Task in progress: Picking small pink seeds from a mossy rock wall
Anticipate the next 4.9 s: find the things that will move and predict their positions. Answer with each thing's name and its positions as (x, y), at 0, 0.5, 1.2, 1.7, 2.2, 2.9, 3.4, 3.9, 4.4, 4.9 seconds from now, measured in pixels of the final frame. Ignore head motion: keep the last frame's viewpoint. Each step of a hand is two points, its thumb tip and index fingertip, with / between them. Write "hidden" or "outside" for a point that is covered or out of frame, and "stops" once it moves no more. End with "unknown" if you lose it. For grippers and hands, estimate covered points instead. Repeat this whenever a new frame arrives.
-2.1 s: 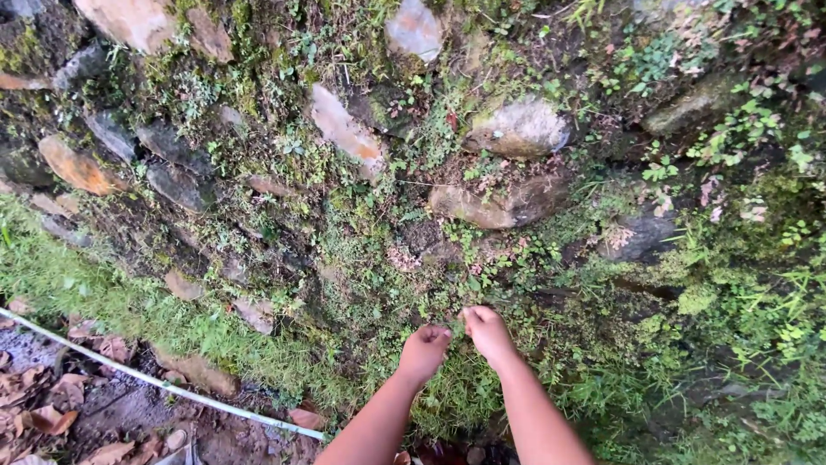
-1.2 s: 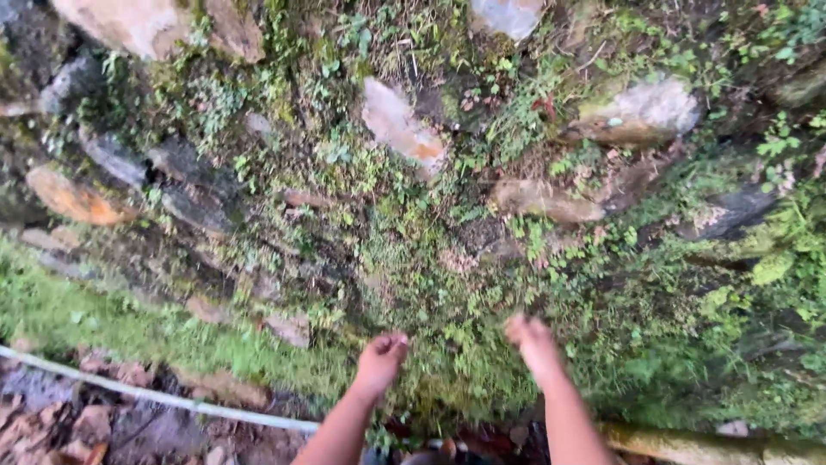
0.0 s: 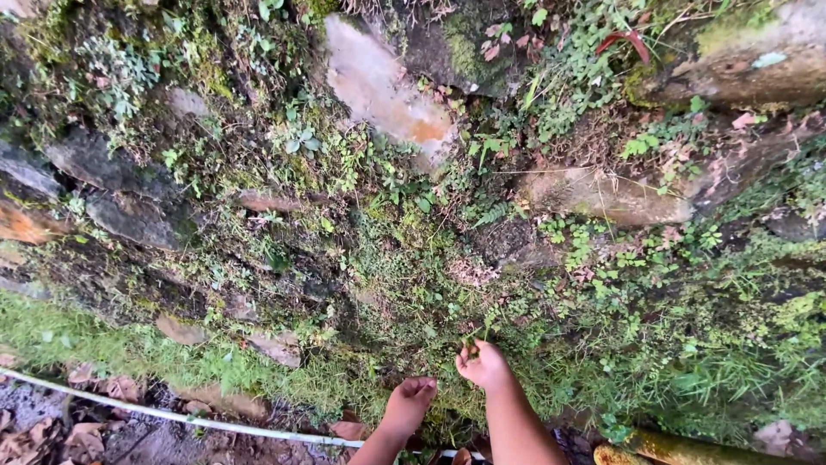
small green plant sprig: (472, 342) (520, 365) (538, 340) (477, 319) (521, 313) hidden hidden hidden hidden hidden
left hand: (434, 381)/(439, 385) (441, 377)/(444, 380) (453, 388)/(460, 385) (415, 345)/(417, 333) (416, 347)/(416, 337) (416, 436)/(397, 367) outside/(156, 338) (280, 399)/(276, 345) (343, 365)/(339, 314) (383, 341)/(376, 299)
right hand: (478, 341)/(469, 342) (510, 365)/(505, 358) (548, 338)/(541, 329) (473, 306)/(465, 316) (512, 318)/(506, 325) outside/(645, 397) (510, 382)/(533, 321) (467, 264)/(456, 268) (517, 162)/(507, 161) (528, 157)/(517, 153)

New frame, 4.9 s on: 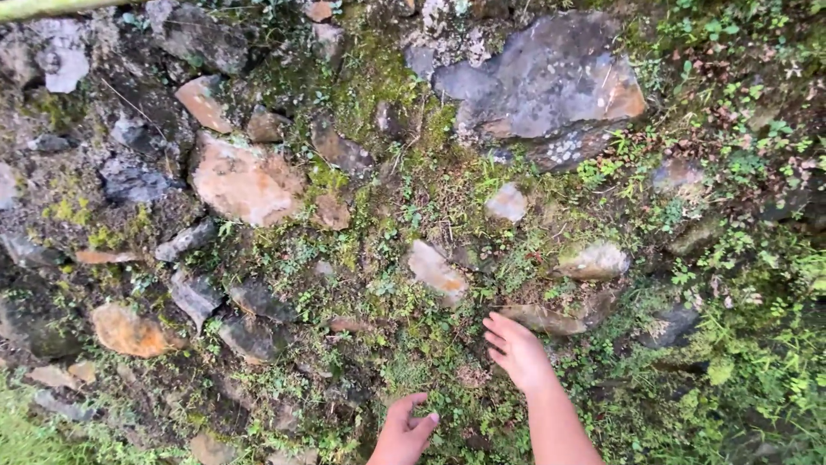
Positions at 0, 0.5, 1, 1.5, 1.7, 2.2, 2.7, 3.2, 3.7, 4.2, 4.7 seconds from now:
left hand: (437, 415)/(428, 395) (442, 410)/(434, 386) (441, 408)/(435, 386) (437, 372)/(428, 347) (451, 306)/(446, 281) (452, 260)/(454, 225) (442, 257)/(454, 229) (438, 261)/(451, 232) (440, 265)/(454, 231) (400, 362)/(423, 305) (405, 433)/(398, 381)
right hand: (493, 318)/(490, 314) (508, 302)/(501, 288) (497, 267)/(490, 253) (519, 246)/(517, 248) (519, 212)/(529, 198) (512, 195)/(513, 173) (496, 164)/(490, 168) (488, 145)/(493, 133) (487, 152)/(491, 150) (500, 336)/(489, 318) (438, 313)/(424, 323)

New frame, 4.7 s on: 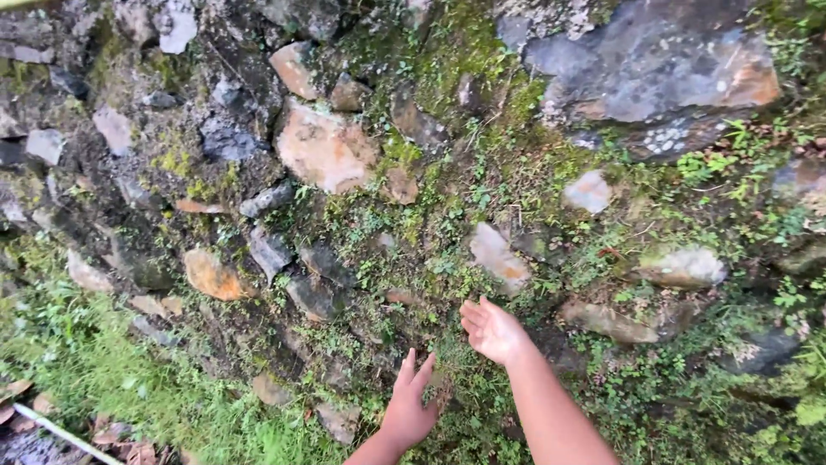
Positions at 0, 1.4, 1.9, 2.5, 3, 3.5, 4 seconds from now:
left hand: (434, 406)/(433, 355) (566, 430)/(553, 399) (637, 455)/outside outside outside outside outside
right hand: (481, 296)/(466, 304) (538, 400)/(520, 384) outside/(608, 458) outside outside outside outside

